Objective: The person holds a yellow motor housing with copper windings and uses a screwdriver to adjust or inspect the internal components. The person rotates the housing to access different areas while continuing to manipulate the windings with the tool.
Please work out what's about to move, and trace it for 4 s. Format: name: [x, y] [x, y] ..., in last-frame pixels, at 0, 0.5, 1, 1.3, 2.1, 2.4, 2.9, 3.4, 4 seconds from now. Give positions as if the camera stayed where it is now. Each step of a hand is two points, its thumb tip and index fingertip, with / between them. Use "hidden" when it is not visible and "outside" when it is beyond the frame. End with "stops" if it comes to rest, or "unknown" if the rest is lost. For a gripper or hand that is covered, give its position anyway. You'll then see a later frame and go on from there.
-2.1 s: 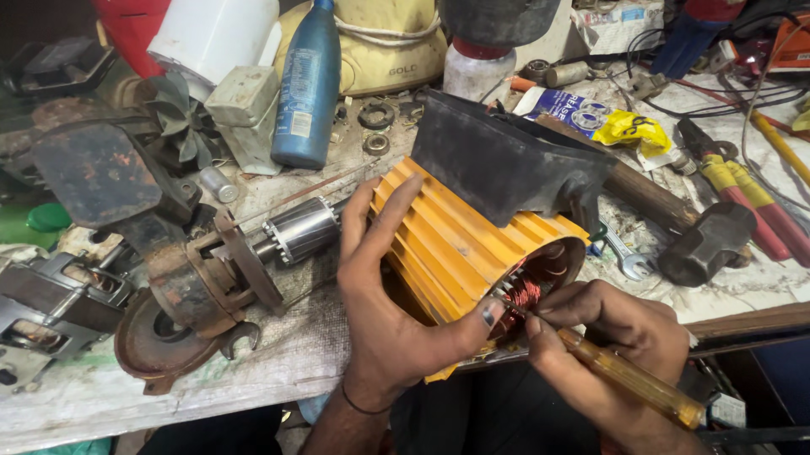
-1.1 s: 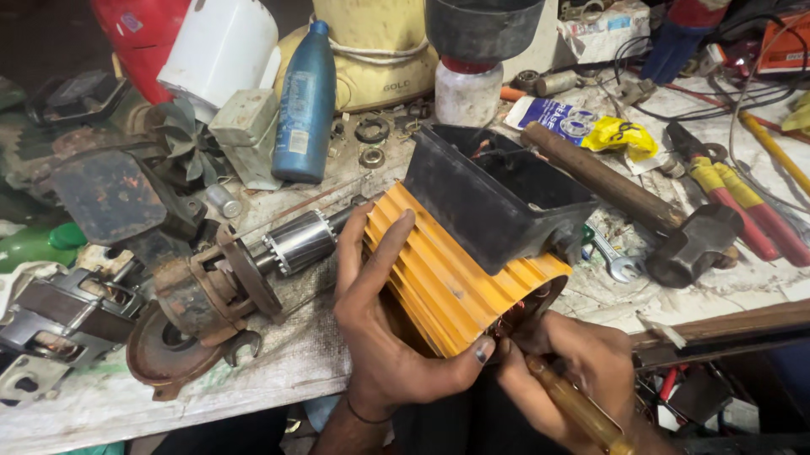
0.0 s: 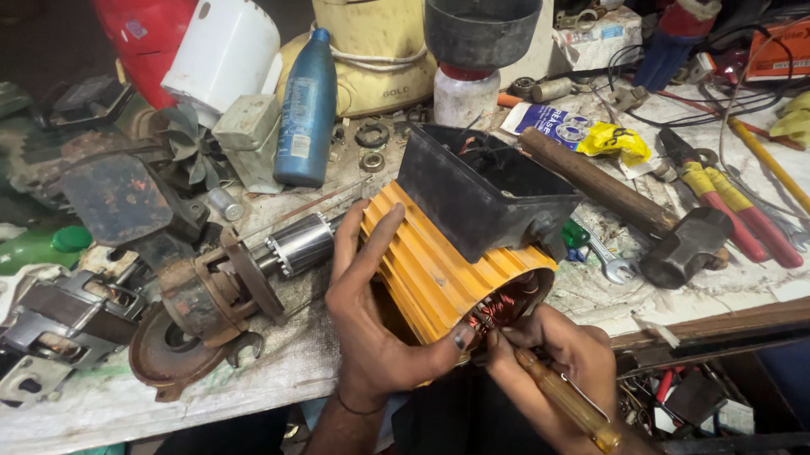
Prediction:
yellow motor housing with black terminal box: [461, 253] [454, 238] [432, 245] [427, 244] [427, 249] [435, 255] stops
screwdriver with translucent amber handle: [548, 383] [560, 390] [556, 384] [549, 381] [542, 382] [546, 383] [540, 385] [528, 389] [529, 391]
left hand: [456, 324]/[402, 214] [438, 315]/[384, 191] [418, 319]/[372, 201] [415, 320]/[370, 202] [414, 327]/[368, 205] [424, 334]/[376, 217] [417, 330]/[373, 210] [416, 331]/[368, 211] [413, 336]/[367, 209]
right hand: [495, 347]/[501, 336] [492, 345]/[512, 347] [493, 343]/[510, 342] [487, 340]/[502, 337] [482, 342]/[495, 336] [484, 347]/[494, 335] [480, 346]/[494, 334] [471, 341]/[494, 343] [474, 347]/[489, 336]

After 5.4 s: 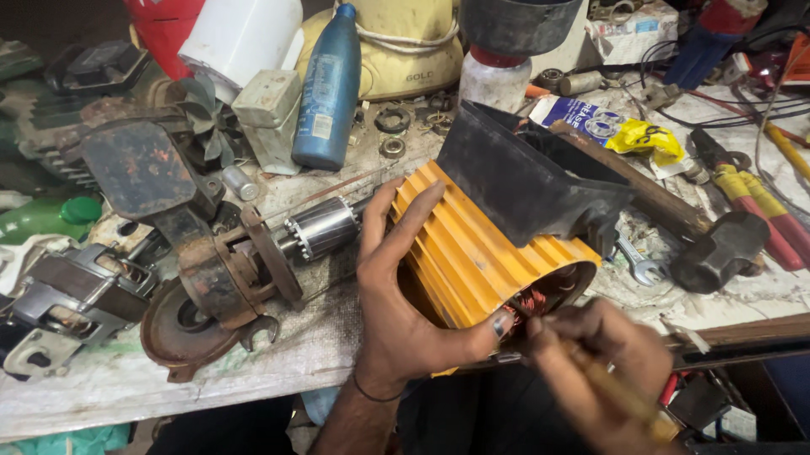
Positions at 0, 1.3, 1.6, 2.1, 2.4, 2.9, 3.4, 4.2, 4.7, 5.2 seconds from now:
yellow motor housing with black terminal box: [496, 238] [495, 238] [505, 244] [517, 231] [557, 225] [511, 228] [560, 246] [537, 244] stops
screwdriver with translucent amber handle: [597, 374] [597, 375] [607, 379] [627, 374] [681, 389] [671, 367] [636, 388] [612, 381] [614, 384] [626, 365]
left hand: [489, 318]/[437, 198] [481, 315]/[432, 190] [495, 323]/[444, 198] [505, 306]/[440, 173] [537, 334]/[468, 172] [511, 296]/[441, 162] [566, 327]/[509, 180] [537, 331]/[484, 192] [526, 336]/[483, 215] [530, 334]/[488, 218]
right hand: [530, 337]/[554, 345] [535, 328]/[558, 333] [543, 334]/[565, 338] [567, 331]/[589, 333] [616, 338]/[632, 348] [597, 324]/[618, 324] [574, 335]/[597, 339] [553, 331]/[581, 341] [550, 330]/[584, 354] [556, 324]/[567, 329]

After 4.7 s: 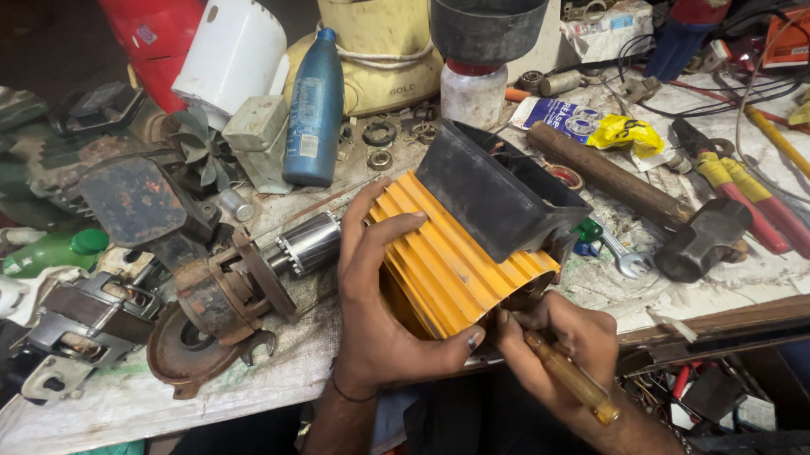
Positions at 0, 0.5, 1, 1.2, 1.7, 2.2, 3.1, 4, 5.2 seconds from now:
screwdriver with translucent amber handle: [559, 365] [575, 348] [567, 365] [566, 364] [569, 361] [567, 360] [547, 369] [556, 372] [561, 366]
right hand: [503, 320]/[534, 339] [514, 315]/[523, 319] [509, 327]/[522, 326] [510, 320]/[528, 328] [512, 322]/[530, 327] [507, 319]/[537, 336] [497, 322]/[520, 330] stops

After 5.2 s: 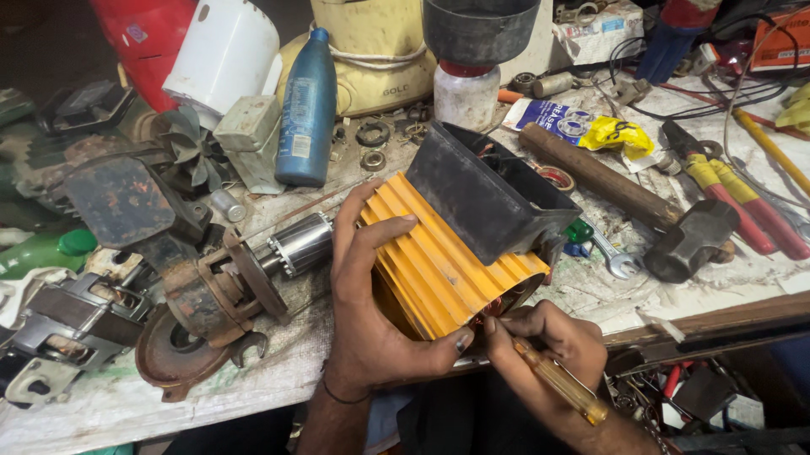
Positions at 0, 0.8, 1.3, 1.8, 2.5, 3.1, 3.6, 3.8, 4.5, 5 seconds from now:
right hand: [492, 329]/[507, 333] [486, 337]/[506, 324] [487, 330]/[505, 327] [483, 334]/[506, 340] [492, 335]/[508, 331] [490, 323]/[509, 317] [490, 327]/[510, 327] [490, 326]/[510, 326] [497, 322]/[512, 315] [492, 329]/[514, 328]

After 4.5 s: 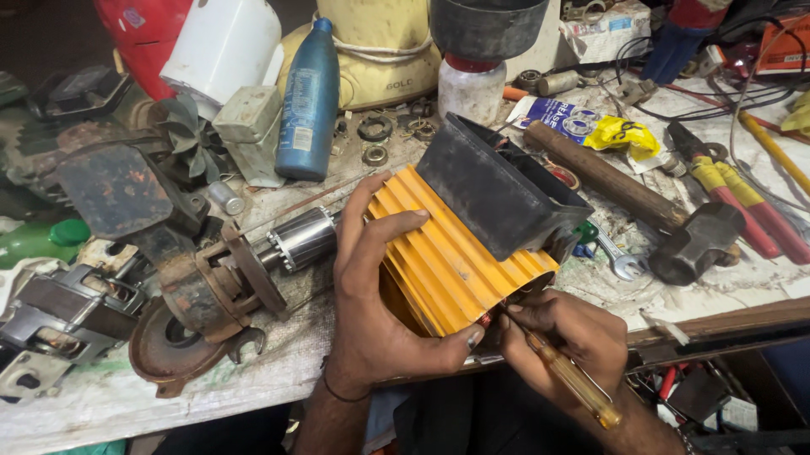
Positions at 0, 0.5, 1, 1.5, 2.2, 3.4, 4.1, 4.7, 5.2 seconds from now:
yellow motor housing with black terminal box: [466, 241] [467, 242] [469, 240] [494, 230] [507, 226] [502, 213] [470, 246] [453, 252] [454, 253]
screwdriver with translucent amber handle: [562, 367] [556, 375] [557, 374] [574, 366] [587, 357] [598, 342] [549, 373] [495, 383] [498, 384]
left hand: [468, 326]/[420, 222] [470, 329]/[426, 223] [470, 328]/[424, 221] [502, 304]/[464, 199] [537, 290]/[497, 183] [524, 275]/[490, 167] [472, 305]/[454, 191] [377, 275]/[405, 200] [375, 271]/[405, 202]
right hand: [507, 324]/[523, 316] [501, 330]/[525, 330] [504, 325]/[528, 326] [518, 321]/[531, 312] [533, 316]/[553, 308] [547, 307]/[551, 299] [503, 338]/[516, 326] [451, 340]/[469, 338] [449, 340]/[472, 345]

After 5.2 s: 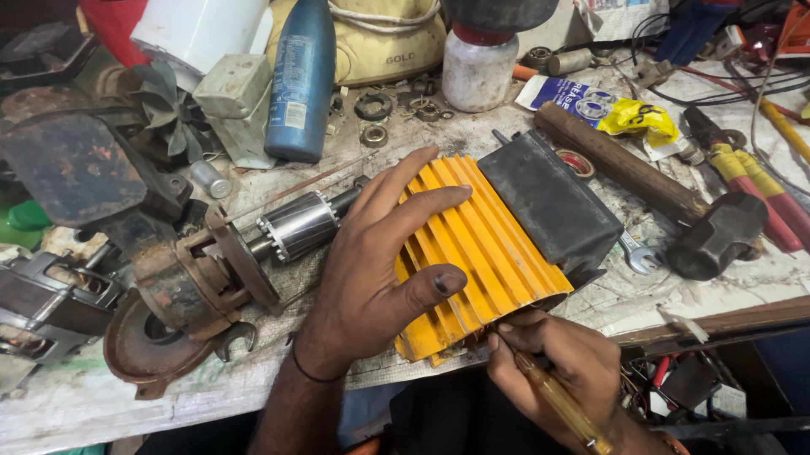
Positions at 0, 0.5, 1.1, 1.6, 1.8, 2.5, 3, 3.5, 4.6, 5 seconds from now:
screwdriver with translucent amber handle: [549, 388] [549, 394] [552, 402] [592, 442] [596, 441] [548, 418] [546, 411] [544, 411] [621, 414] [619, 422]
left hand: [457, 273]/[459, 188] [472, 278]/[466, 190] [484, 282]/[463, 184] outside outside [554, 435]/[533, 426] [552, 428]/[533, 425] [548, 419]/[533, 437] [543, 407]/[517, 385] [540, 407]/[512, 366]
right hand: [491, 339]/[517, 344] [494, 347]/[514, 350] [494, 353]/[516, 356] [533, 381]/[564, 377] [547, 402]/[579, 387] [534, 396]/[520, 350] [530, 384]/[525, 346] [513, 377]/[524, 354] [558, 359]/[592, 362] [557, 365]/[585, 368]

